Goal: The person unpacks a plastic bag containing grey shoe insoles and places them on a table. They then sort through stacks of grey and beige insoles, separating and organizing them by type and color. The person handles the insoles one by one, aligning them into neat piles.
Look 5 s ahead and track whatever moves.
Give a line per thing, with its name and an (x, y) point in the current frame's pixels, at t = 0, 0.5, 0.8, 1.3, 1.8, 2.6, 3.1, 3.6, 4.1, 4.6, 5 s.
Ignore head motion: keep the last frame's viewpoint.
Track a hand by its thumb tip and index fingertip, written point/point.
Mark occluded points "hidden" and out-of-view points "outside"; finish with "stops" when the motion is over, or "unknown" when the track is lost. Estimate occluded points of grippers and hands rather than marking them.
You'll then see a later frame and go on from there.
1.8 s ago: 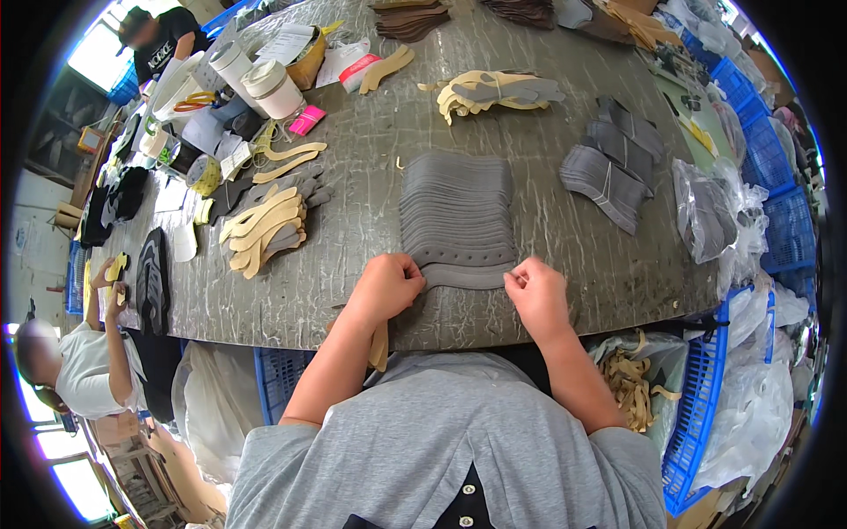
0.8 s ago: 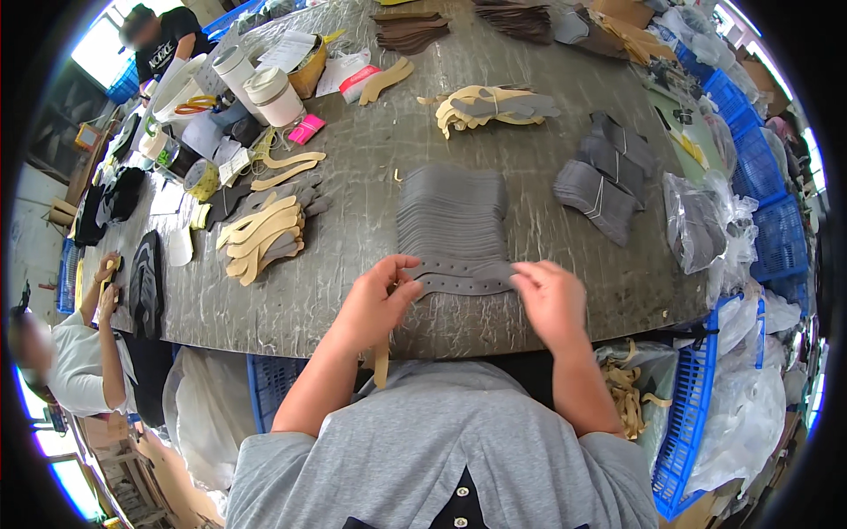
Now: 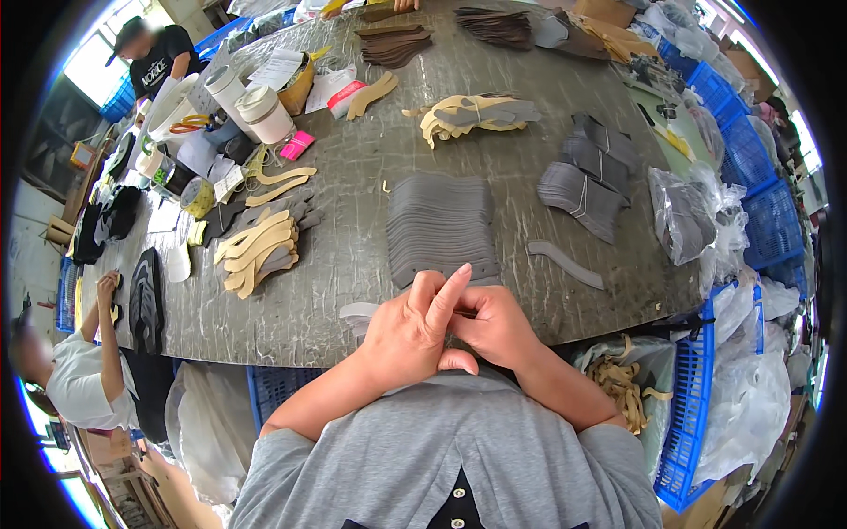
grey curved strip: hidden (446, 314) (476, 308) (428, 299) (452, 289) (453, 291) (459, 290) (461, 295) (514, 278) (564, 262) (564, 262)
bunch of tan-backed grey strips: (360, 316) (401, 349) (383, 352) (357, 356) (368, 364) (371, 364) (373, 365) (391, 359) (384, 340) (376, 315) (374, 306)
tan backing paper strip: hidden (472, 345) (490, 306) (527, 313) (514, 280) (512, 278) (556, 315) (568, 312) (602, 292) hidden hidden
left hand: (476, 377)/(466, 261) (421, 273)/(434, 261) (430, 291)/(431, 285) (395, 301)/(394, 303) (405, 298)/(399, 298) (405, 296)/(399, 297) (407, 296)/(399, 294) (420, 292)/(415, 271) (474, 326)/(451, 264) (489, 347)/(466, 266) (489, 363)/(481, 270)
right hand: (436, 316)/(434, 316) (466, 288)/(463, 292) (503, 259)/(502, 265) (505, 290)/(504, 281) (494, 285)/(496, 268) (492, 285)/(498, 269) (511, 278)/(510, 268) (497, 296)/(497, 287) (546, 249)/(553, 230) (483, 302)/(479, 292) (448, 316)/(442, 310)

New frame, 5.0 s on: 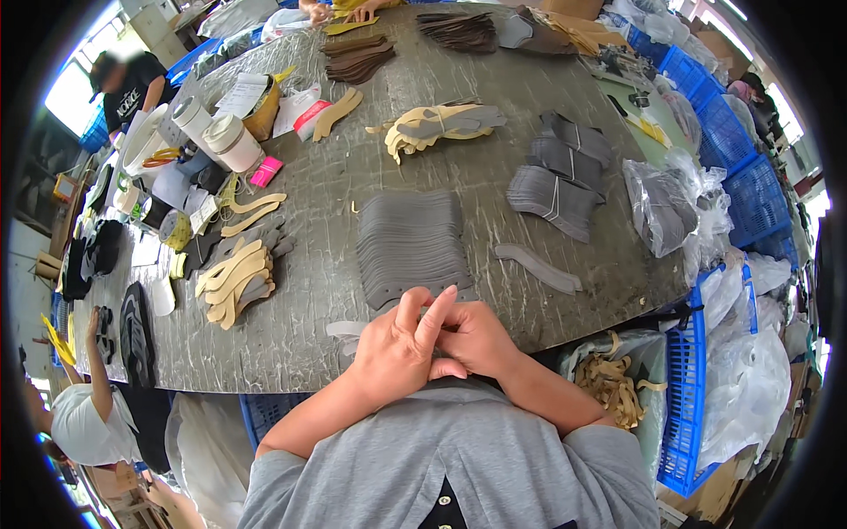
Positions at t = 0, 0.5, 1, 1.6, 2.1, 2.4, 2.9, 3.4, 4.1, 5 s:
grey curved strip: hidden hidden (422, 349) (394, 310) (428, 310) (427, 304) (427, 305) (428, 303) (542, 272) (542, 272)
bunch of tan-backed grey strips: (347, 332) (421, 326) (371, 355) (327, 379) (343, 382) (350, 384) (353, 383) (357, 386) hidden (342, 330)
left hand: (466, 378)/(449, 287) (451, 367)/(439, 281) (419, 316)/(437, 294) (351, 329)/(348, 325) (376, 320)/(372, 322) (382, 315)/(377, 314) (383, 314)/(377, 312) (383, 311)/(377, 310) (388, 312)/(384, 296) (411, 327)/(407, 271)
right hand: (422, 334)/(416, 329) (418, 339)/(418, 338) (438, 319)/(433, 321) (608, 388)/(614, 384) (477, 299)/(482, 290) (468, 290)/(475, 277) (469, 292)/(474, 279) (467, 297)/(474, 280) (544, 237)/(551, 212) (410, 317)/(405, 316)

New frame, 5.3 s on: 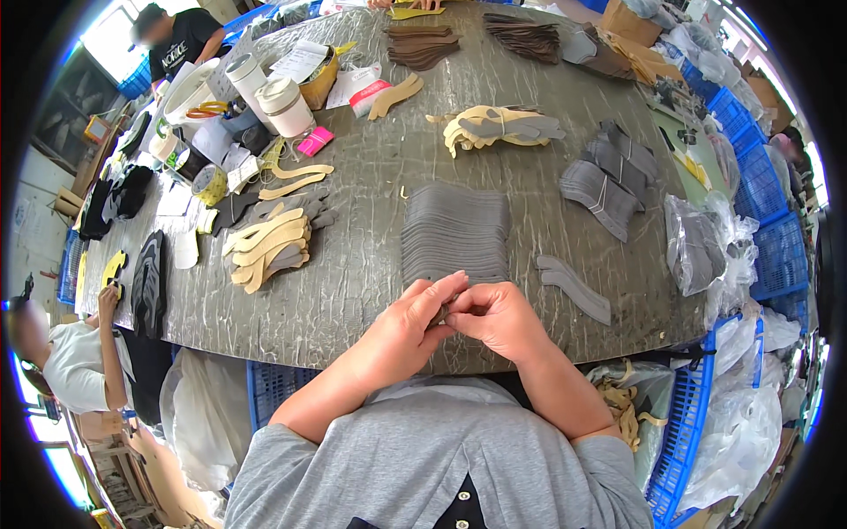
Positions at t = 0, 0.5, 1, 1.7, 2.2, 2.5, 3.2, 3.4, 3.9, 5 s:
grey curved strip: hidden (438, 295) (441, 290) (417, 312) (454, 305) (455, 304) (455, 304) (456, 304) (455, 309) (569, 295)
bunch of tan-backed grey strips: (384, 322) (392, 334) (366, 320) (333, 366) (361, 354) (362, 358) (362, 359) (363, 362) hidden (393, 324)
tan backing paper strip: hidden (478, 288) (501, 269) (556, 304) (518, 312) (517, 308) (515, 307) hidden hidden hidden
left hand: (447, 329)/(460, 276) (407, 279)/(418, 266) (394, 309)/(390, 303) (363, 312)/(363, 313) (410, 297)/(407, 297) (410, 298)/(406, 296) (412, 296)/(406, 293) (411, 295)/(406, 292) (424, 307)/(427, 291) (489, 387)/(487, 287)
right hand: (449, 317)/(448, 317) (488, 290)/(484, 289) (543, 256)/(548, 259) (470, 305)/(482, 266) (498, 315)/(502, 313) (497, 311)/(504, 309) (496, 310)/(505, 308) (498, 310)/(509, 305) (485, 318)/(490, 308) (454, 334)/(450, 332)

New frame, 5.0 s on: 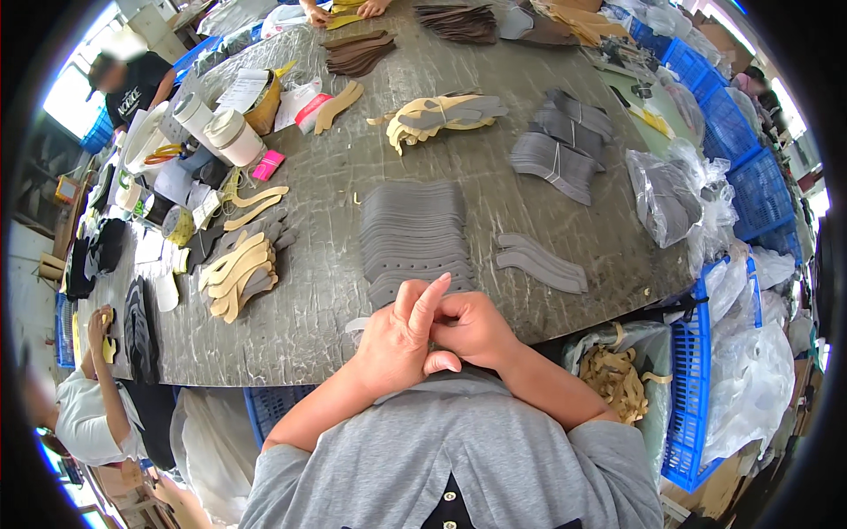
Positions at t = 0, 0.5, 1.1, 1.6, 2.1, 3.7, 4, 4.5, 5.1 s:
grey curved strip: hidden (424, 323) (391, 297) (422, 293) (420, 295) (546, 278) stops
grey curved strip: hidden hidden hidden hidden hidden hidden hidden (441, 327) (386, 294)
bunch of tan-backed grey strips: (357, 327) (343, 348) (331, 367) (345, 366) (346, 366) (358, 326) (359, 323) (342, 345) (327, 364)
tan backing paper strip: hidden (455, 342) (528, 300) (488, 287) (484, 288) hidden hidden hidden hidden
left hand: (464, 375)/(444, 275) (413, 296)/(419, 279) (363, 300)/(357, 302) (377, 294)/(371, 296) (377, 295)/(370, 294) (463, 376)/(448, 278) (462, 375)/(446, 276) (413, 299)/(418, 273) (355, 300)/(350, 305)
right hand: (423, 327)/(420, 326) (447, 299)/(436, 300) (519, 266)/(521, 267) (469, 292)/(477, 290) (467, 291)/(478, 289) (423, 326)/(421, 325) (421, 326)/(420, 324) (449, 297)/(439, 303) (528, 257)/(530, 253)

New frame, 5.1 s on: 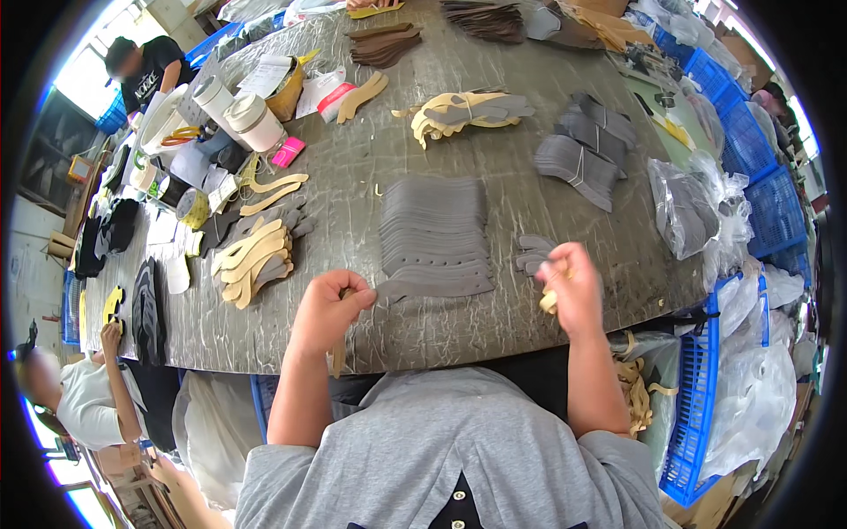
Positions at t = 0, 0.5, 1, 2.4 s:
grey curved strip: (404, 290) (437, 286) (439, 286) (545, 276)
tan backing paper strip: (549, 300) (506, 319) (501, 318) hidden
left hand: (371, 294)/(367, 298) (387, 292)/(383, 295) (392, 290)/(385, 291) (460, 339)/(440, 275)
right hand: (548, 260)/(549, 256) (483, 282)/(490, 279) (484, 280)/(490, 276) (508, 306)/(504, 300)

